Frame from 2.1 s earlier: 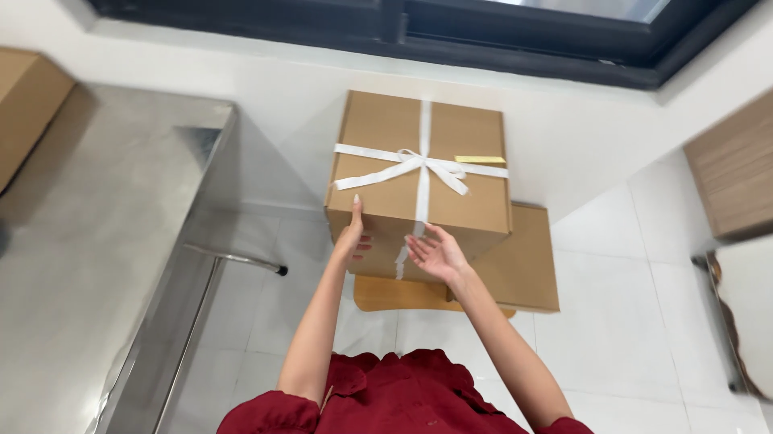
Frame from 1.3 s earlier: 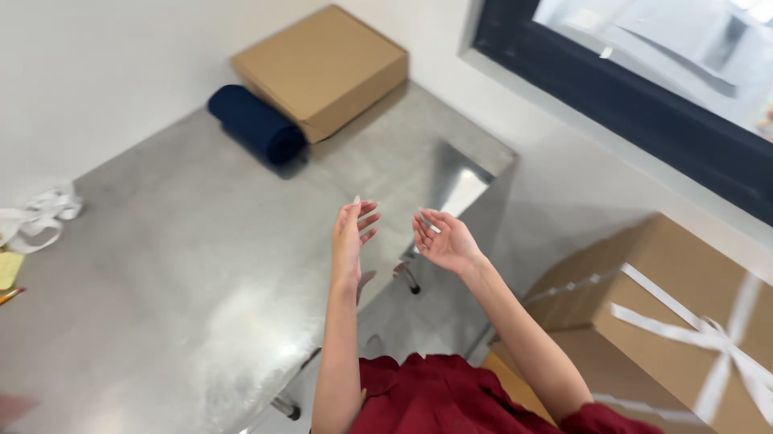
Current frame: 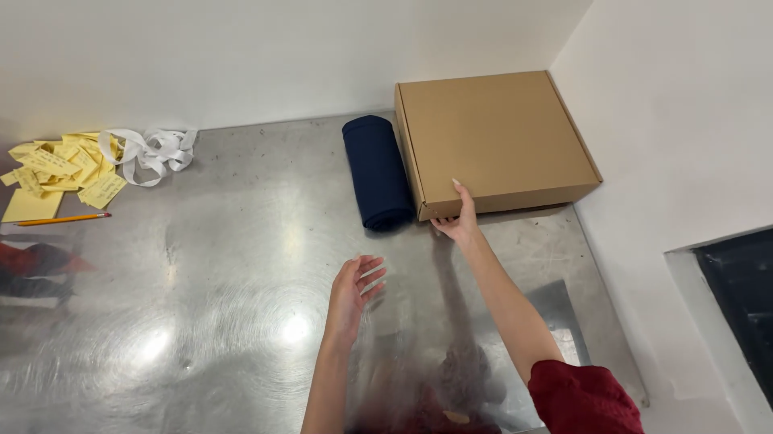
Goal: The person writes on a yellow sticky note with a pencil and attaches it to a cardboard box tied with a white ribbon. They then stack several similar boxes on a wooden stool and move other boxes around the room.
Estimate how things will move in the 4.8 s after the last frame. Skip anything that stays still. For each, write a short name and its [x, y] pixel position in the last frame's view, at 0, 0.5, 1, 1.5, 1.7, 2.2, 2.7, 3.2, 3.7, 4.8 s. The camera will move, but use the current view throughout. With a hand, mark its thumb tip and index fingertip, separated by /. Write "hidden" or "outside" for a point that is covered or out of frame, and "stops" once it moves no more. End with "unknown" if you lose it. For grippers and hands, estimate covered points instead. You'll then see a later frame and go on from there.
plain brown cardboard box: [495, 141] [481, 192] [444, 405] outside outside outside outside outside outside outside
left hand: [357, 255]/[372, 259] [382, 286]/[369, 273] outside/[318, 372] outside outside outside outside outside outside outside
right hand: [456, 181]/[454, 207] [434, 273]/[427, 269] outside outside outside outside outside outside outside outside

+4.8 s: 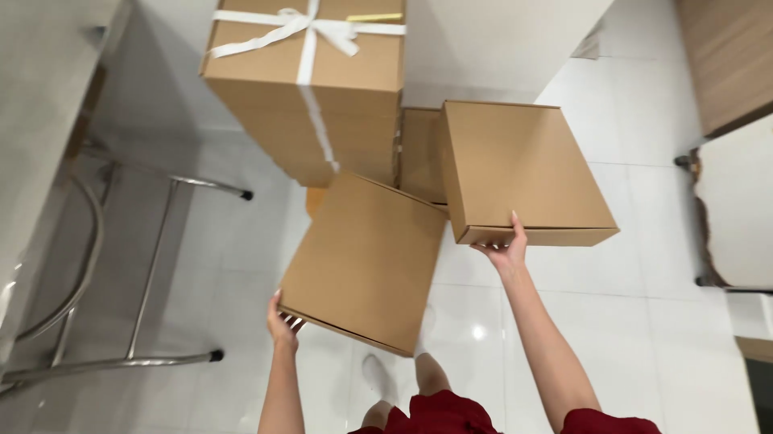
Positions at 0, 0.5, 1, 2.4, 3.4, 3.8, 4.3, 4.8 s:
plain brown cardboard box: [523, 172] [459, 174] [453, 152] [403, 221] hidden hidden hidden hidden
plain brown cardboard box: [365, 262] [276, 233] [284, 239] [23, 307] outside outside outside outside
left hand: [280, 287]/[285, 296] [217, 314]/[235, 312] [235, 316]/[252, 308] outside outside outside outside outside
right hand: [515, 209]/[507, 230] [447, 198]/[441, 210] [434, 180]/[429, 185] [249, 245]/[251, 236] outside/[41, 116] outside outside outside

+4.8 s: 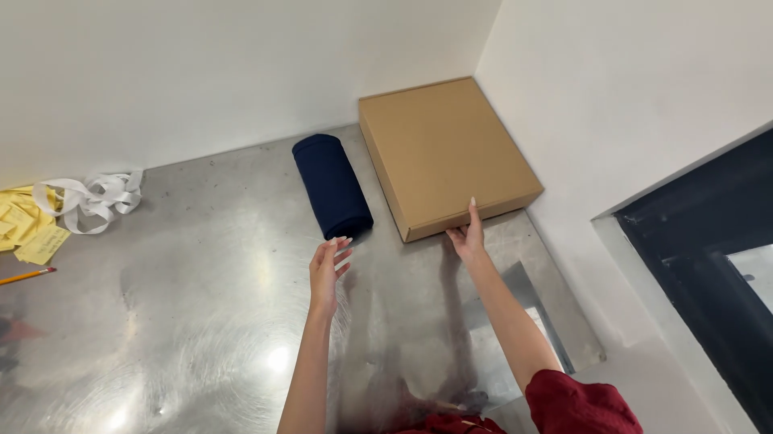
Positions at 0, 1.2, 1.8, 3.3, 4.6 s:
plain brown cardboard box: [448, 157] [435, 155] [442, 161] [451, 135] [454, 136]
left hand: [336, 240]/[344, 238] [340, 234]/[343, 236] [397, 195]/[378, 226] [402, 191]/[401, 208] [219, 247]/[225, 247]
right hand: [470, 194]/[475, 212] [459, 214]/[463, 221] [562, 218]/[537, 218] [439, 189]/[457, 172] [291, 229]/[297, 229]

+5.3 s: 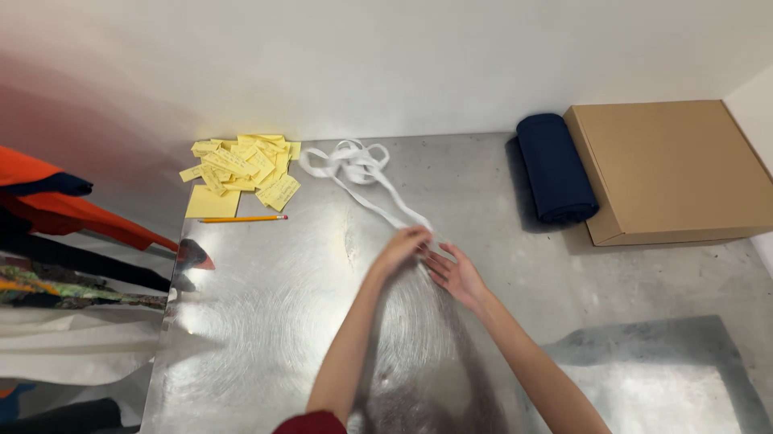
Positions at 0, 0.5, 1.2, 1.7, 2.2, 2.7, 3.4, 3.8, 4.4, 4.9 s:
loose white ribbon: [356, 171] [458, 264] [470, 264] [438, 262] [355, 135] [330, 163] [330, 159] stops
left hand: [432, 239]/[435, 244] [314, 295]/[312, 301] [505, 278]/[493, 250] [449, 245]/[447, 236] [363, 133]/[356, 119] [333, 190]/[331, 191] [302, 178]/[292, 174] [310, 171]/[307, 167] [304, 184]/[308, 180] [300, 201]/[293, 198]
right hand: [447, 245]/[438, 245] [566, 243]/[563, 241] [508, 298]/[511, 273] [438, 281]/[447, 220] [366, 130]/[367, 122] [370, 171]/[348, 141] [363, 199]/[360, 179] [347, 214]/[342, 189] [385, 177]/[374, 169] [376, 204]/[361, 199]

